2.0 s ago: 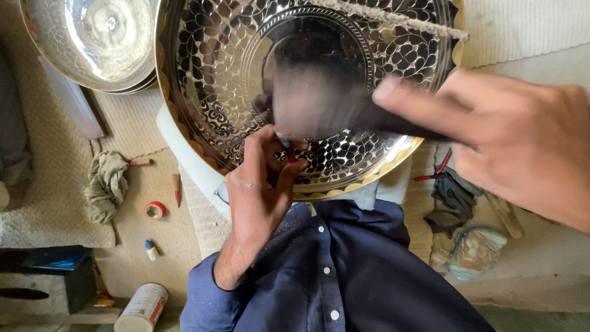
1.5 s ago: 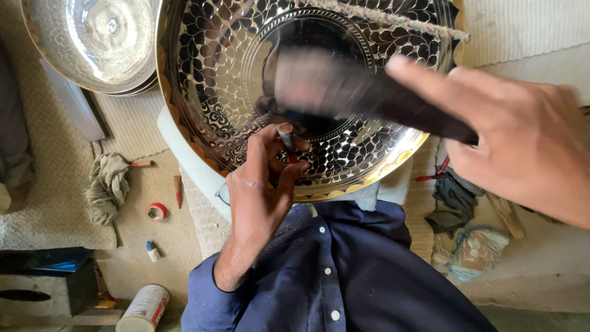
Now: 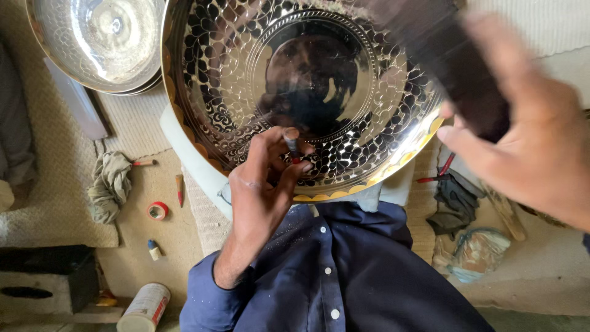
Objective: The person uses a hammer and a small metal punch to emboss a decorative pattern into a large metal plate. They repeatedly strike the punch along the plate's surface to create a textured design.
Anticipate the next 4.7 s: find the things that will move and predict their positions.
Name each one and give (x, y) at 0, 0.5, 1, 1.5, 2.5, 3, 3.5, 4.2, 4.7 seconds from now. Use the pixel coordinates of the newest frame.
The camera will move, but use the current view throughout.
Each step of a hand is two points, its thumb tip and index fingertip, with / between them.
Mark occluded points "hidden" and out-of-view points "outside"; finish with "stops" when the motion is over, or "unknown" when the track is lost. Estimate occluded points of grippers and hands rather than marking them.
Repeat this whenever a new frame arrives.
dark wooden mallet: (447, 60) (437, 95) (394, 123) (407, 86) (390, 112) (388, 107) (400, 105) (504, 74) (397, 132)
small metal punch with red band: (293, 148) (289, 142) (298, 140) (298, 136) (300, 138) (301, 138) (297, 137) (306, 138) (306, 139)
left hand: (302, 162)/(288, 131) (299, 157)/(284, 122) (304, 156)/(293, 118) (304, 156)/(291, 117) (305, 155)/(298, 115) (305, 156)/(300, 119) (304, 153)/(294, 117) (306, 155)/(309, 116) (306, 157)/(308, 115)
right hand: (442, 128)/(456, 24) (458, 189)/(474, 70) (451, 159)/(440, 119) (447, 146)/(439, 62) (455, 150)/(426, 84) (459, 146)/(417, 89) (452, 144)/(435, 77) (444, 144)/(460, 90) (465, 163)/(418, 118)

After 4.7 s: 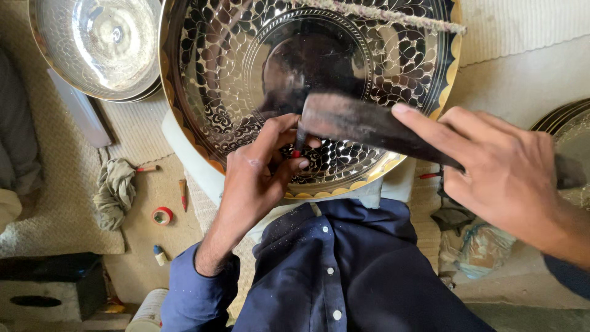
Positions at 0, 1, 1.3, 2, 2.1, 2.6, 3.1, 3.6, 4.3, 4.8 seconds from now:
dark wooden mallet: (392, 132) (395, 131) (405, 118) (542, 96) (508, 107) (391, 130) (403, 102) (388, 109) (397, 115) (387, 113)
small metal punch with red band: (300, 141) (304, 142) (306, 143) (303, 138) (309, 143) (305, 139) (307, 133) (309, 132) (310, 135) (304, 134)
left hand: (301, 159)/(300, 118) (302, 162)/(305, 123) (301, 162)/(308, 125) (307, 153)/(299, 118) (310, 155)/(313, 129) (306, 149)/(306, 117) (302, 151)/(306, 116) (304, 149)/(309, 115) (306, 151)/(312, 120) (305, 150)/(306, 116)
right hand: (461, 160)/(411, 117) (470, 155)/(421, 116) (451, 158)/(426, 99) (464, 187)/(473, 117) (446, 180)/(481, 96) (450, 170)/(429, 128) (443, 161)/(446, 89) (450, 155)/(427, 107) (448, 154)/(439, 95) (460, 141)/(430, 103)

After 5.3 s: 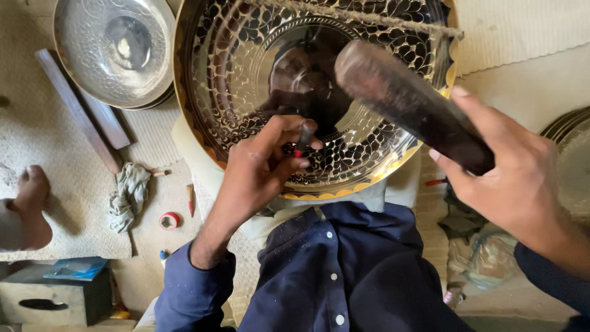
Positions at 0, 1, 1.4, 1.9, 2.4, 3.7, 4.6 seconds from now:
dark wooden mallet: (417, 106) (389, 128) (392, 128) (404, 101) (407, 99) (523, 95) (383, 116)
left hand: (303, 161)/(305, 122) (301, 159)/(304, 123) (301, 161)/(307, 125) (299, 160)/(306, 124) (300, 158)/(307, 122) (313, 149)/(312, 125) (313, 150)/(314, 119)
right hand: (441, 153)/(463, 92) (441, 162)/(418, 103) (440, 162)/(418, 104) (444, 160)/(438, 90) (449, 147)/(444, 88) (475, 152)/(534, 105) (449, 146)/(414, 100)

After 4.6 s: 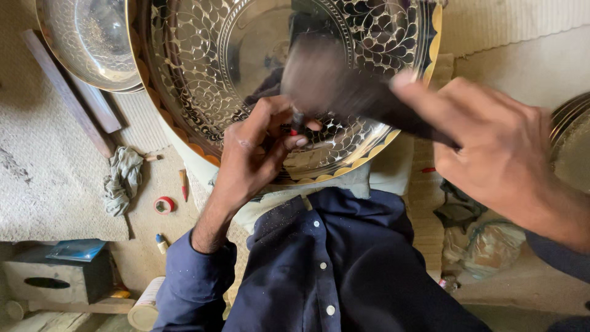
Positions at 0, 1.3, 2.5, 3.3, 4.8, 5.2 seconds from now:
dark wooden mallet: (373, 100) (378, 104) (539, 99) (410, 64) (398, 72) (419, 60)
right hand: (444, 131)/(405, 81) (461, 110)/(400, 80) (462, 127)/(483, 96) (465, 115)/(411, 79) (443, 118)/(433, 56) (440, 126)/(438, 58)

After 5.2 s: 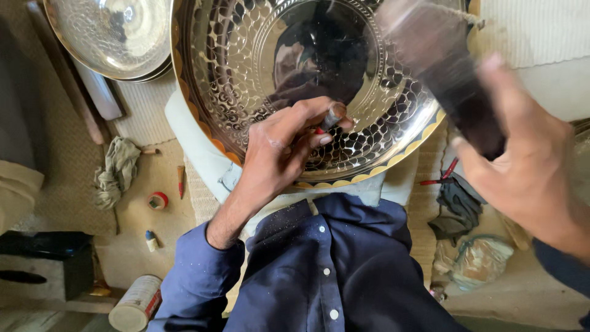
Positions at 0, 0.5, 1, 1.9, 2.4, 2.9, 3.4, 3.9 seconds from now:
dark wooden mallet: (449, 74) (508, 173) (522, 130) (465, 94) (463, 95) (415, 99) (474, 87) (537, 104)
small metal punch with red band: (329, 121) (291, 96) (336, 112) (340, 111) (342, 113) (338, 116) stops
left hand: (323, 135)/(333, 110) (307, 117)/(289, 78) (320, 124)/(336, 99) (328, 123)/(338, 100) (332, 126)/(347, 97) (331, 128)/(344, 101) (331, 127)/(342, 104) (326, 126)/(344, 99)
right hand: (459, 138)/(472, 72) (430, 162)/(513, 152) (447, 170)/(508, 144) (447, 151)/(478, 97) (450, 141)/(497, 80) (465, 134)/(458, 79) (466, 135)/(486, 79) (473, 140)/(497, 112)

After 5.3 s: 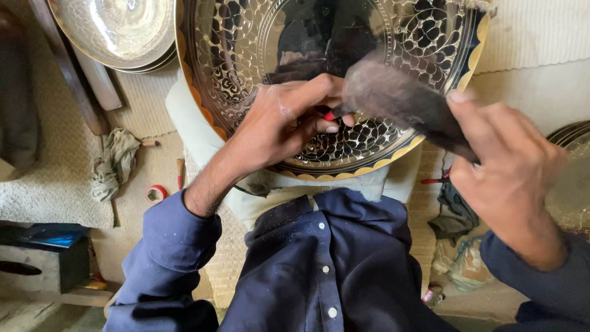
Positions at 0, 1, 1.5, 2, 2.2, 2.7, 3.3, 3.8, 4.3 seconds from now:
dark wooden mallet: (415, 109) (502, 79) (421, 107) (537, 74) (511, 71) (429, 98) (415, 98) (420, 102) (464, 72)
small metal punch with red band: (338, 111) (345, 112) (341, 115) (341, 107) (342, 108) (326, 112) (332, 112) stops
left hand: (321, 117)/(348, 94) (324, 120)/(351, 96) (319, 122)/(350, 97) (324, 120)/(344, 88) (321, 117)/(343, 89) (322, 124)/(330, 94) (324, 124)/(337, 90) stops
right hand: (455, 134)/(479, 101) (464, 139)/(500, 88) (470, 132)/(492, 87) (467, 137)/(523, 84) (471, 130)/(500, 86) (490, 118)/(484, 91) (462, 133)/(486, 82) (470, 137)/(462, 87) (457, 144)/(468, 81)

